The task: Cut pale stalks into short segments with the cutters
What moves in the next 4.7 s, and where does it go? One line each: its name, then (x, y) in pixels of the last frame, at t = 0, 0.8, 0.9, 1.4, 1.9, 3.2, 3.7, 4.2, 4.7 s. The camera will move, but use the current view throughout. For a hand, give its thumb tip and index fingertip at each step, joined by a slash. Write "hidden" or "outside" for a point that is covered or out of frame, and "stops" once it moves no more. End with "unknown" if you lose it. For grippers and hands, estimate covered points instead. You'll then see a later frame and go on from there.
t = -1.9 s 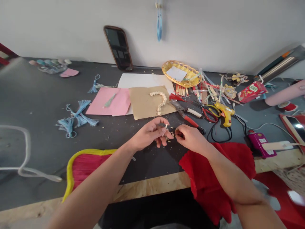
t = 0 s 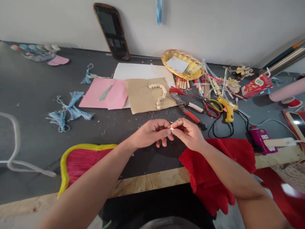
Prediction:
pale stalk: (171, 129) (171, 130) (172, 130) (172, 133) (172, 132) (172, 131) (172, 131) (171, 128) (163, 118)
left hand: (174, 131)/(171, 134) (174, 132)/(172, 133) (174, 132)/(172, 135) (175, 136)/(172, 138) (175, 135)/(173, 136) (174, 133)/(170, 133) (173, 132)/(171, 134) (172, 130)/(170, 131) (165, 119)/(163, 121)
right hand: (173, 131)/(172, 129) (175, 131)/(173, 129) (175, 131)/(173, 129) (174, 135)/(170, 133) (174, 133)/(172, 132) (174, 132)/(171, 131) (174, 132)/(172, 131) (176, 129)/(173, 127) (182, 120)/(178, 118)

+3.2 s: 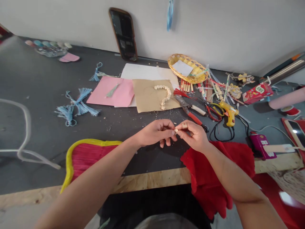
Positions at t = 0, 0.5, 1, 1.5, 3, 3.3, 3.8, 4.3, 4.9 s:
red-handled cutters: (188, 111) (188, 111) (188, 111) (188, 111) (184, 115) (181, 120) (179, 121) (179, 121) (179, 124)
pale stalk: (176, 130) (176, 131) (175, 128) (169, 117) (160, 107) (163, 108) stops
left hand: (178, 133)/(174, 133) (178, 132)/(175, 134) (177, 130)/(174, 130) (171, 119)/(168, 120) (163, 109)/(161, 112) (165, 111)/(163, 113) (165, 112)/(163, 115) (165, 112)/(163, 115) (165, 114)/(162, 118)
right hand: (178, 132)/(176, 131) (179, 132)/(176, 131) (180, 129)/(177, 127) (186, 121)/(182, 119) (194, 124)/(188, 121) (189, 126)/(182, 122) (187, 127)/(181, 123) (188, 127)/(182, 123) (186, 129)/(178, 117)

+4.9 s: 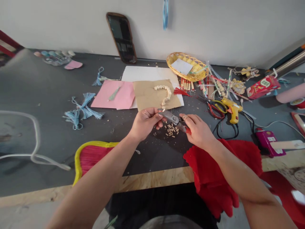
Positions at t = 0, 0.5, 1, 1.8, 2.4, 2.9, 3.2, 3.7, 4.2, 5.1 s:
left hand: (165, 114)/(163, 118) (165, 112)/(164, 114) (165, 114)/(161, 121) (166, 114)/(163, 118) (167, 114)/(163, 117) (166, 116)/(162, 121) (166, 116)/(163, 121) (167, 121)/(163, 123) (166, 122)/(163, 125) (166, 116)/(160, 117)
right hand: (188, 127)/(179, 116) (188, 125)/(181, 112) (189, 128)/(179, 116) (189, 128)/(180, 112) (188, 127)/(179, 116) (188, 128)/(178, 115) (187, 128)/(178, 118) (190, 129)/(178, 116) (187, 129)/(181, 121) (186, 125)/(184, 109)

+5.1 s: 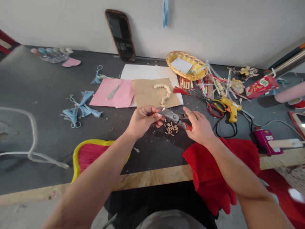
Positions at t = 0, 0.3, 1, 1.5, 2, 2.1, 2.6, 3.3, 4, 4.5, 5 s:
left hand: (165, 115)/(159, 116) (165, 115)/(160, 115) (165, 115)/(161, 117) (165, 115)/(160, 118) (166, 115)/(161, 117) (166, 116)/(162, 118) (166, 116)/(161, 120) (165, 118)/(162, 122) (166, 118)/(160, 120) (165, 116)/(159, 117) (166, 118)/(161, 120)
right hand: (185, 123)/(183, 108) (185, 124)/(183, 107) (187, 126)/(181, 109) (185, 127)/(179, 115) (186, 124)/(181, 112) (187, 124)/(181, 112) (186, 125)/(181, 117) stops

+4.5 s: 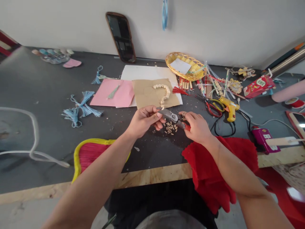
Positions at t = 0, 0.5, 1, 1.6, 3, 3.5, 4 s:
red-handled cutters: (179, 121) (180, 122) (180, 122) (179, 123) hidden (191, 108) (191, 108)
pale stalk: (162, 109) (163, 111) (163, 112) (158, 115) hidden hidden hidden
left hand: (165, 115)/(159, 116) (166, 117)/(161, 119) (166, 118)/(160, 121) (166, 118)/(162, 121) (164, 111)/(163, 113) (158, 105)/(156, 112) unknown
right hand: (184, 124)/(180, 115) (185, 125)/(179, 116) (187, 126)/(179, 114) (184, 125)/(180, 121) (136, 104)/(119, 101) (87, 120)/(87, 122) (130, 103)/(130, 107)

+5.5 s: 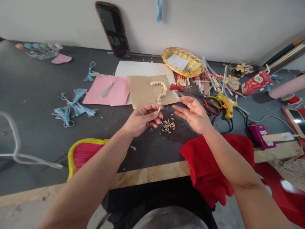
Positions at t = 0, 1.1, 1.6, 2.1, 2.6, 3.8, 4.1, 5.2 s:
pale stalk: (159, 110) (159, 110) (160, 110) (160, 110) (157, 107) (159, 108) (165, 116) (169, 122)
left hand: (161, 113)/(161, 109) (162, 113)/(162, 110) (162, 113)/(162, 110) (162, 114)/(162, 110) (160, 110)/(159, 108) (162, 111)/(162, 107) (167, 118)/(166, 116) (172, 126)/(169, 127)
right hand: (183, 110)/(183, 101) (186, 108)/(189, 97) (187, 108)/(191, 95) (195, 98)/(191, 97) (178, 114)/(177, 113) (170, 114)/(168, 116) (175, 116)/(174, 118) (173, 121)/(170, 113)

